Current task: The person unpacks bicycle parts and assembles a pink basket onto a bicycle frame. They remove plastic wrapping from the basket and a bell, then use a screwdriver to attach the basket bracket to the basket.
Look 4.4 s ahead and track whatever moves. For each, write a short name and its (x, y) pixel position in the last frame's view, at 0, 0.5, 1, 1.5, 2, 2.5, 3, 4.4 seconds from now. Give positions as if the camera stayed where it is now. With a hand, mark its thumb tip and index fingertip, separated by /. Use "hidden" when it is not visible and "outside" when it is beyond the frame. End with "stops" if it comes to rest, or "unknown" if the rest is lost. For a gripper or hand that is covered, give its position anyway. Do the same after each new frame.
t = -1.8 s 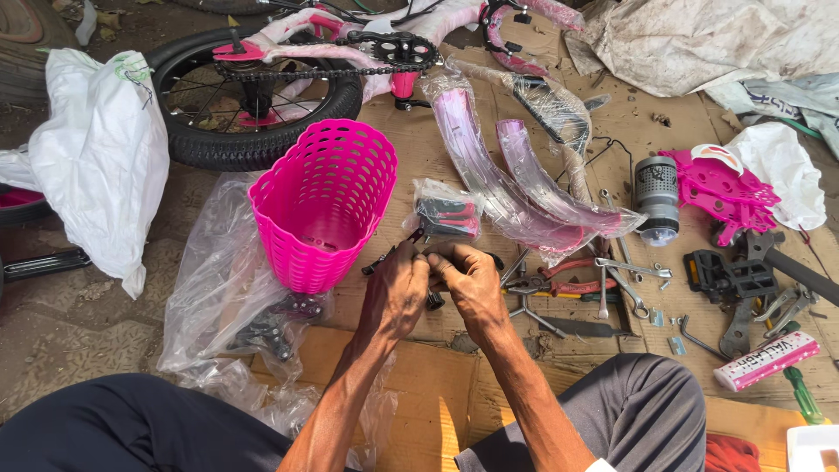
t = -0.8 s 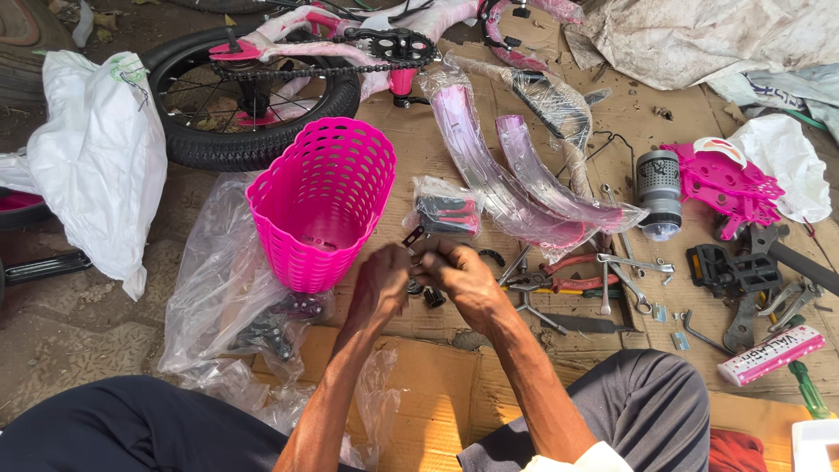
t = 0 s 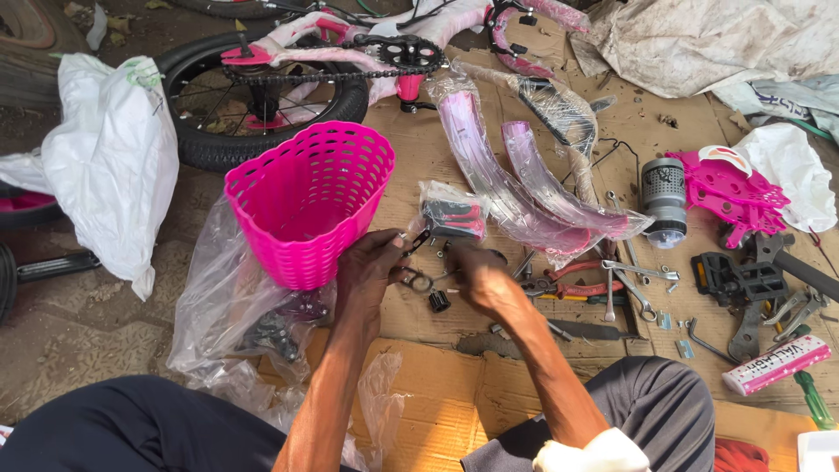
pink plastic basket: (309, 203) (309, 203) (309, 203) (309, 203) (249, 207) (205, 203) (165, 202) (173, 202)
small silver metal plate: hidden (422, 249) (421, 248) (300, 179) hidden hidden hidden hidden
left hand: (401, 244)/(402, 235) (408, 245)/(417, 236) (419, 236)/(427, 233) (301, 159)/(313, 171) (294, 198)/(305, 198) (305, 206)/(317, 190) (291, 195)/(296, 185) (302, 190)/(301, 201)
right hand: (463, 271)/(456, 267) (440, 263)/(437, 259) (434, 260)/(432, 258) (430, 247)/(426, 239) (297, 287)/(356, 189) (280, 285)/(328, 186) (257, 293)/(308, 187) (270, 290)/(320, 194)

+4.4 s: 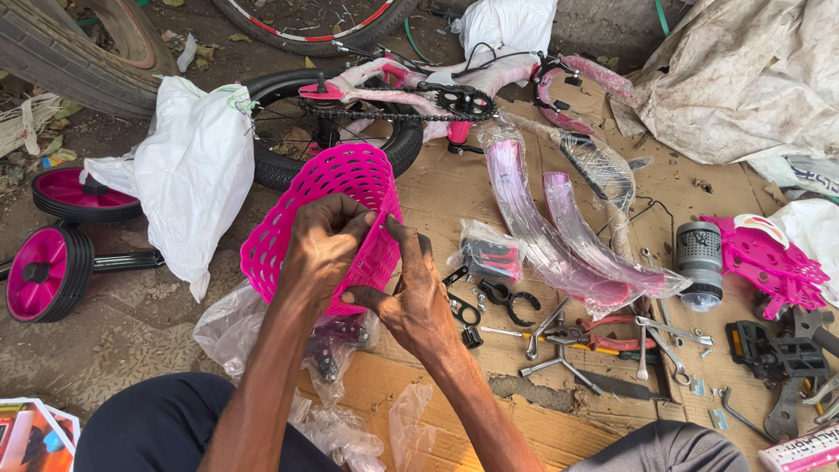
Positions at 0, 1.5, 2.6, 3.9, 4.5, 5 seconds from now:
pink plastic basket: (334, 223) (385, 250) (394, 247) (380, 247) stops
black basket bracket with ring clamp: (463, 309) (456, 306) (449, 261) (465, 270) stops
left hand: (377, 215)/(372, 225) (381, 235)/(382, 211) (435, 256)/(433, 230) (444, 255)/(427, 237) stops
right hand: (339, 303)/(391, 220) (467, 316)/(480, 307) (468, 261)/(462, 258) (467, 252)/(457, 242) (464, 250)/(460, 239) (460, 256)/(461, 238)

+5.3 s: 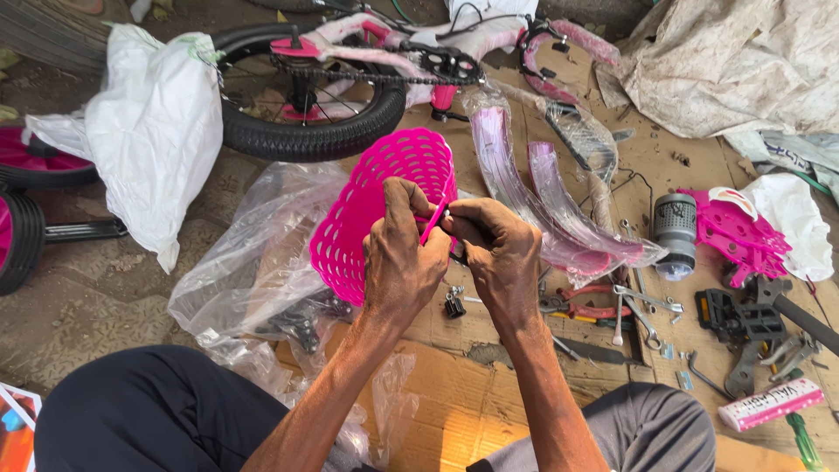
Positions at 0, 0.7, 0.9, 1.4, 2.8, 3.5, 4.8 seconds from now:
pink plastic basket: (376, 212) (380, 213) (377, 211) (378, 210) (376, 216) (374, 214) (453, 184)
black basket bracket with ring clamp: (454, 241) (449, 234) (449, 232) (451, 236) (452, 244) hidden (494, 226)
left hand: (437, 223)/(417, 206) (439, 222)/(419, 205) (436, 221)/(417, 203) (437, 222)/(419, 204) (439, 224)/(418, 208) (428, 224)/(416, 202) (465, 246)/(469, 239)
right hand: (449, 223)/(449, 207) (449, 218)/(455, 220) (447, 226)/(454, 223) (443, 217)/(452, 208) (445, 225)/(450, 211) (445, 223)/(449, 212) (476, 287)/(464, 276)

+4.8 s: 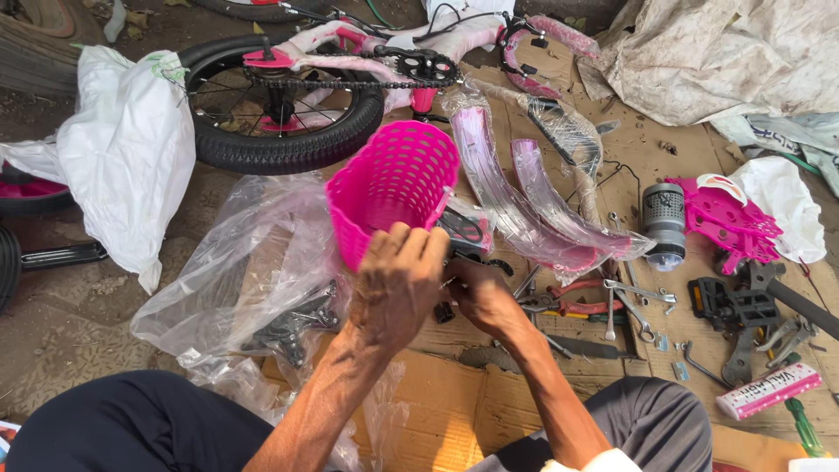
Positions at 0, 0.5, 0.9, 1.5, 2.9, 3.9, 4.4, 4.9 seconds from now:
pink plastic basket: (391, 191) (391, 191) (391, 191) (391, 191) (391, 191) (391, 234) stops
black basket bracket with ring clamp: (458, 228) (458, 228) (458, 228) (458, 228) (460, 222) (401, 227) stops
left hand: (434, 250)/(437, 243) (469, 274)/(482, 255) (459, 280)/(466, 264) (448, 255)/(445, 277) (406, 208)/(408, 207) (345, 207)/(359, 215) (391, 244)/(387, 234) (393, 255)/(393, 256)
right hand: (455, 289)/(442, 279) (487, 271)/(480, 260) (483, 273)/(480, 266) (466, 268)/(456, 255) (472, 222)/(463, 223) (419, 216)/(417, 212) (424, 202)/(422, 201) (421, 204)/(418, 206)

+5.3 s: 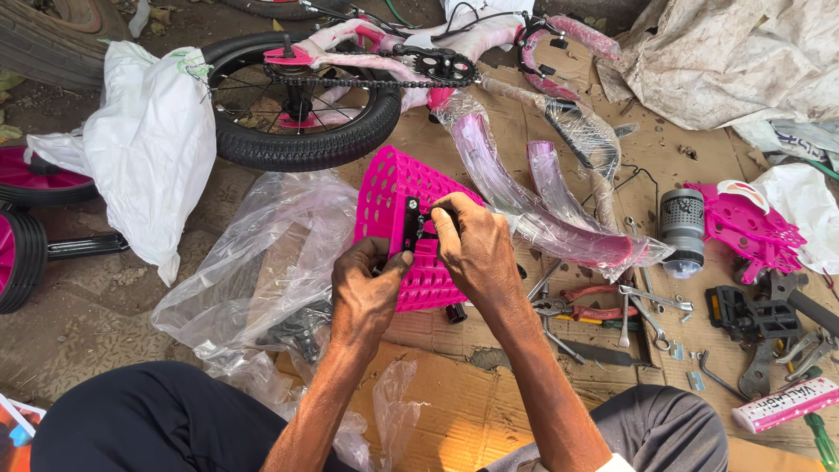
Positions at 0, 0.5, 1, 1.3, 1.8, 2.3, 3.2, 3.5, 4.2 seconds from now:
left hand: (411, 253)/(408, 256) (380, 249)/(377, 232) (395, 239)/(404, 231) (397, 238)/(406, 230) (394, 234)/(404, 227) (396, 234)/(402, 246) (416, 259)/(409, 242) (416, 257)/(404, 243) (414, 244)/(409, 246)
right hand: (437, 208)/(436, 209) (440, 209)/(437, 209) (437, 209)/(435, 209) (437, 209)/(435, 209) (437, 210)/(435, 210) (436, 208)/(434, 210) (434, 208)/(433, 211) (432, 208)/(432, 207) (477, 204)/(465, 201)

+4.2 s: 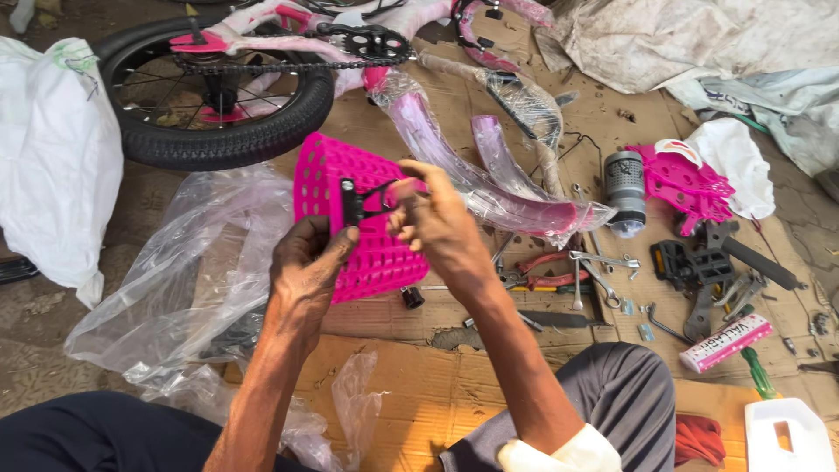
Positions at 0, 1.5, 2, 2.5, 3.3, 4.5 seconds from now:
pink plastic basket: (357, 220) (296, 179) (292, 182) (291, 188) (300, 192) (302, 183)
black basket bracket with ring clamp: (364, 205) (336, 191) (339, 195) (348, 203) (361, 223) (348, 202)
yellow and green screwdriver: (540, 288) (531, 285) (397, 288) (395, 288) (399, 291) (413, 264)
left hand: (352, 235)/(348, 238) (306, 209)/(299, 215) (305, 210)/(303, 225) (312, 220)/(311, 223) (322, 231)/(319, 228) (305, 218)/(309, 216)
right hand: (412, 188)/(400, 186) (563, 252)/(560, 252) (411, 316)/(406, 274) (401, 312)/(394, 272) (423, 323)/(409, 283) (452, 292)/(415, 248)

